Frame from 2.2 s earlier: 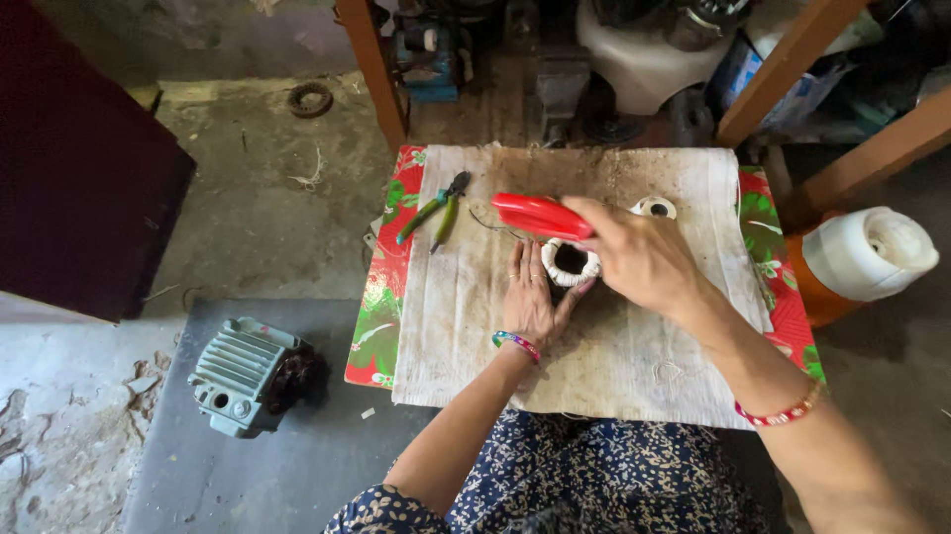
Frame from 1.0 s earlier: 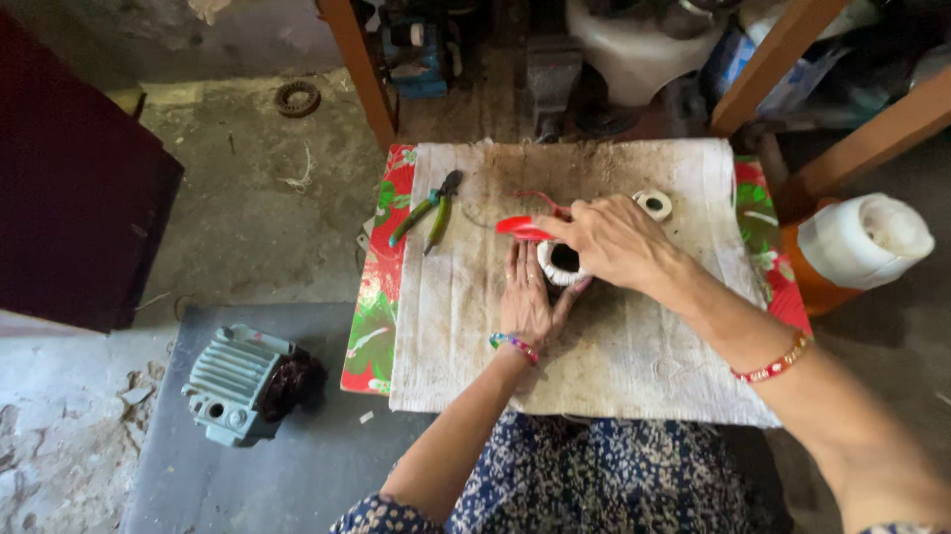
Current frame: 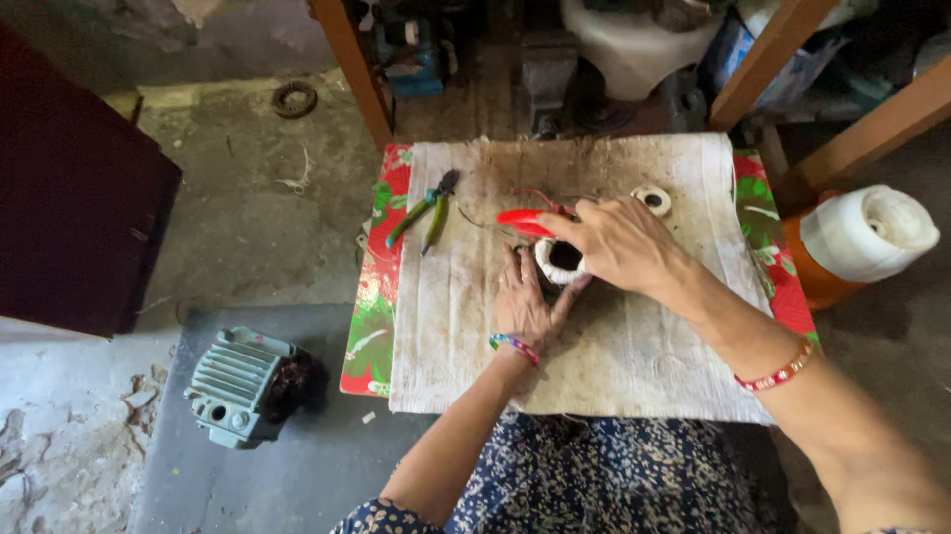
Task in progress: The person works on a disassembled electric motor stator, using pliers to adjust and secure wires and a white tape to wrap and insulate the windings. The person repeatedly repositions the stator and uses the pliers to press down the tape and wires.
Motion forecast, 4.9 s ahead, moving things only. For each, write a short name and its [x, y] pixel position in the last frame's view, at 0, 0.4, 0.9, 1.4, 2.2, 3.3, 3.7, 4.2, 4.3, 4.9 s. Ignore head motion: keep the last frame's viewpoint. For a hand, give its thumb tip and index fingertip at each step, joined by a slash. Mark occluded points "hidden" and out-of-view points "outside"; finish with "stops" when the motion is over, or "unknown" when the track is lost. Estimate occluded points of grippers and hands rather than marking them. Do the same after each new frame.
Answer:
red-handled pliers: [529, 223] [503, 208] [525, 226] [511, 238] [521, 222] [534, 238] [543, 231] [610, 247] [595, 251] [576, 240]
left hand: [583, 284]/[519, 245] [581, 286]/[520, 245] [584, 284]/[519, 248] [582, 286]/[525, 246] [588, 287]/[518, 247] [587, 288]/[530, 252] [589, 288]/[522, 244] [588, 287]/[528, 232] stops
right hand: [577, 236]/[544, 215] [564, 214]/[518, 193] [567, 230]/[533, 220] [562, 249]/[519, 225] [564, 221]/[525, 212] [574, 223]/[538, 220] [589, 219]/[553, 213] [632, 272]/[641, 242] [617, 293]/[631, 260] [573, 292]/[592, 253]

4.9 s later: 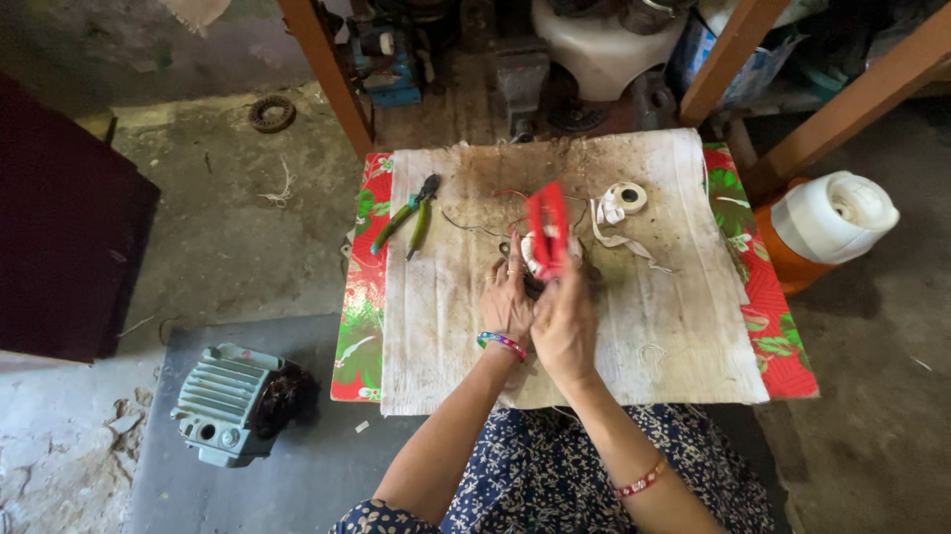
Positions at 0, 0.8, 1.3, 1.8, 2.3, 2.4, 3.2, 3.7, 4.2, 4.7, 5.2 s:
red-handled pliers: [550, 237] [633, 262] [650, 277] stops
motor stator with taped windings: [533, 258] [551, 258] [553, 258] [550, 251] [550, 252] [554, 249] [551, 248] [549, 250] [552, 250] [552, 262] [549, 253]
left hand: [560, 283]/[511, 233] [570, 285]/[507, 238] [567, 278]/[506, 233] [583, 276]/[557, 251] [578, 268]/[565, 261] [576, 270]/[566, 258] [582, 260]/[560, 252] [580, 262]/[563, 257] [584, 264]/[567, 263] [518, 251]/[500, 226] [529, 264]/[540, 245]
right hand: [552, 288]/[567, 249] [662, 282]/[671, 260] [595, 263]/[597, 235] [595, 259]/[597, 238] [596, 256]/[600, 238] [596, 256]/[598, 239] [588, 258]/[593, 245] [587, 267]/[592, 248] [581, 264]/[593, 253] [592, 260]/[593, 248] [538, 286]/[546, 253]

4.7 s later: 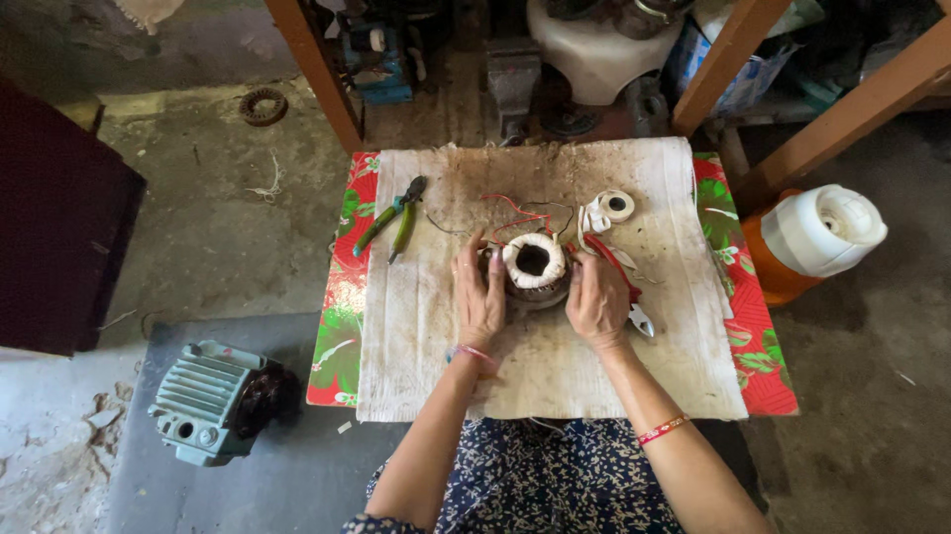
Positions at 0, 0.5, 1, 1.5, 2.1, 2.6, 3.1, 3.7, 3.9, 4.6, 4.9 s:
motor stator with taped windings: [535, 267] [532, 259] [532, 259] [533, 255] [531, 255] [531, 266] [535, 268] [516, 236] [516, 232] [520, 236] [524, 235]
left hand: [500, 256]/[484, 229] [511, 269]/[523, 250] [515, 272]/[524, 259] [510, 273]/[522, 258] [509, 273]/[520, 260] [501, 272]/[478, 239] [546, 326]/[506, 242] [535, 260]/[474, 216] [528, 239]/[493, 209] [522, 268]/[484, 231] [512, 271]/[491, 238]
right hand: [576, 267]/[577, 255] [519, 292]/[528, 259] [506, 286]/[522, 269] [505, 278]/[522, 275] [506, 288]/[521, 269] [584, 259]/[584, 244] [583, 264]/[583, 248] [582, 260]/[585, 247] [577, 261]/[582, 251] [541, 277]/[577, 224] [549, 269]/[579, 218]

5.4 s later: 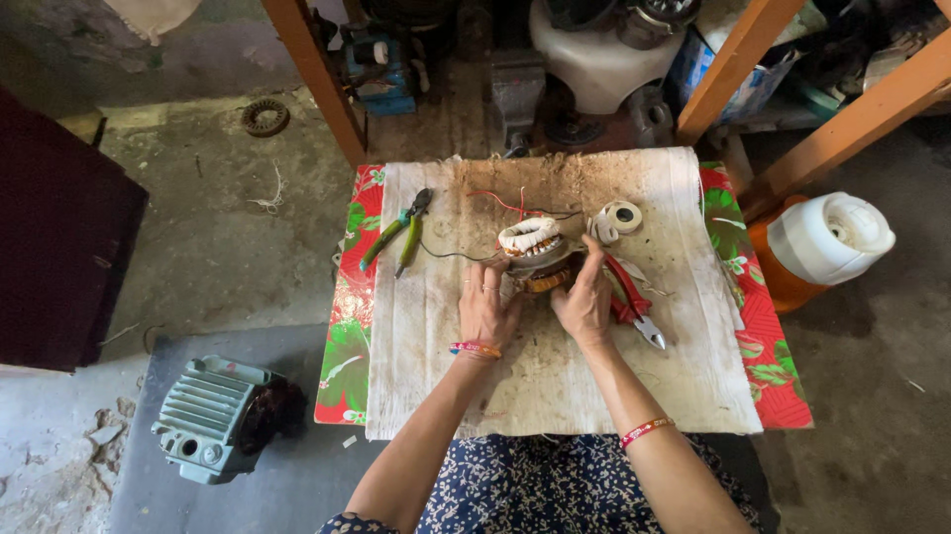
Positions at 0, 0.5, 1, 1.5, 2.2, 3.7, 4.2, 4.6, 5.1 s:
motor stator with taped windings: [536, 254] [536, 256] [537, 257] [539, 258] [539, 260] [534, 256] [521, 279] [536, 280] [524, 284]
left hand: [516, 296]/[504, 259] [523, 297]/[505, 259] [512, 297]/[502, 262] [513, 295]/[494, 263] [521, 304]/[496, 252] [514, 256]/[539, 246] [507, 275]/[520, 272] [528, 268]/[533, 271] [482, 239]/[466, 267]
right hand: [561, 286]/[589, 236] [563, 286]/[592, 235] [562, 285]/[591, 237] [562, 284]/[589, 239] [560, 284]/[588, 240] [576, 271]/[594, 258] [619, 268]/[639, 253] [632, 300]/[643, 265] [614, 280]/[634, 261]

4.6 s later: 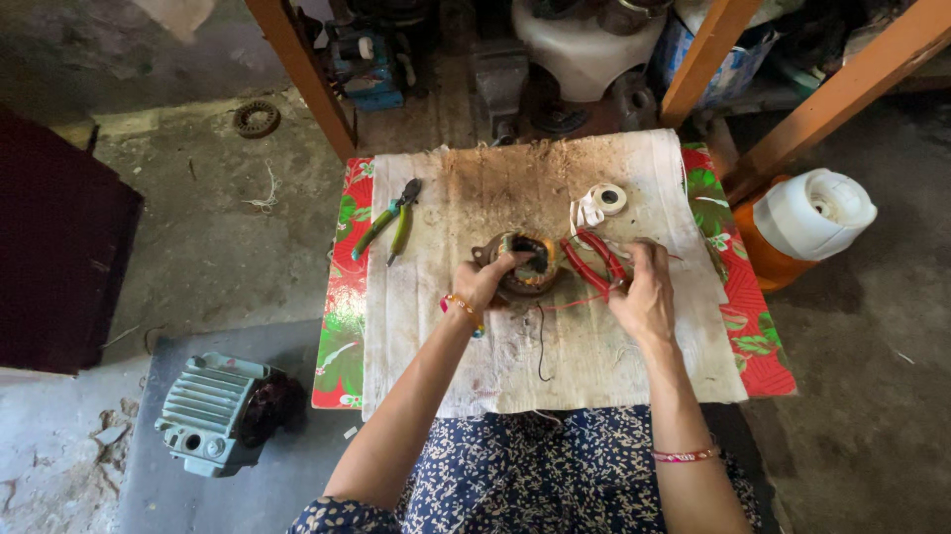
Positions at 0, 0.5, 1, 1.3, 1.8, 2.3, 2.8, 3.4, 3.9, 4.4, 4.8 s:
left hand: [515, 253]/[520, 256] [469, 228]/[455, 256] [464, 247]/[457, 263] [468, 249]/[463, 261] [482, 263]/[472, 278] [481, 263]/[470, 278] [481, 265]/[470, 278] [478, 276]/[473, 288] [487, 250]/[472, 271] stops
right hand: [618, 280]/[627, 245] [598, 260]/[617, 240] [553, 286]/[564, 272] [559, 281]/[567, 266] [580, 255]/[582, 243] [517, 289]/[521, 270] [513, 283]/[522, 279] [518, 297]/[531, 264] [525, 286]/[528, 279] stops

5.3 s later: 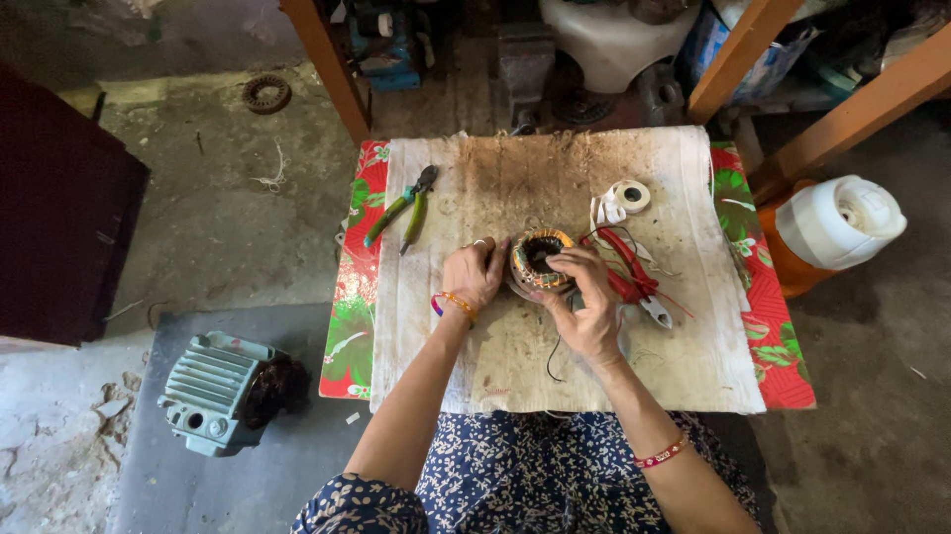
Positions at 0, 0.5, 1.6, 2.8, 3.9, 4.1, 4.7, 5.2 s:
right hand: [536, 289]/[553, 267] [540, 287]/[547, 278] [535, 283]/[546, 276] [563, 224]/[556, 223] [506, 252]/[521, 233] [554, 237]/[546, 224] [599, 266]/[597, 254] [539, 294]/[587, 251]

